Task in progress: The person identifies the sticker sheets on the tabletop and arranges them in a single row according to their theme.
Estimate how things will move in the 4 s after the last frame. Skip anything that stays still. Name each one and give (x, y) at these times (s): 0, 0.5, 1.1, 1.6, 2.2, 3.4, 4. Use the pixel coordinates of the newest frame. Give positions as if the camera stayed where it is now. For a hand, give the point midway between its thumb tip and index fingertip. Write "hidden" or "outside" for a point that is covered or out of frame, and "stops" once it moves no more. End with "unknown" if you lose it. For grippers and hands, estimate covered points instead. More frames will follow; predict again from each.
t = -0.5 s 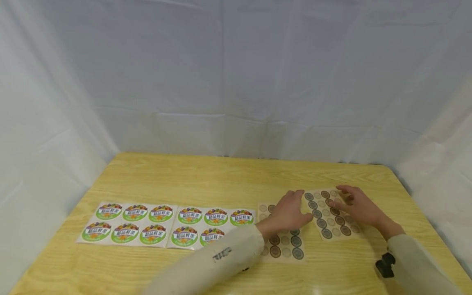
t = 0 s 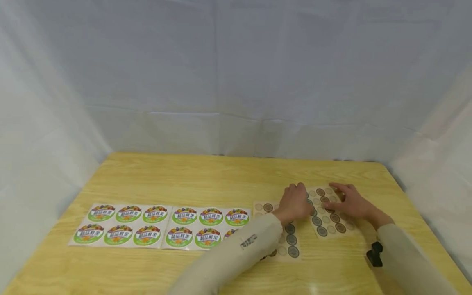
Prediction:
sheet of round brown and gray stickers: (327, 211) (327, 212) (328, 212) (328, 211) (328, 210) (326, 235) (327, 234)
left hand: (299, 198) (301, 202) (301, 202) (302, 204) (303, 201) (299, 226) (298, 226)
right hand: (318, 192) (318, 192) (317, 193) (317, 193) (321, 191) (316, 214) (314, 214)

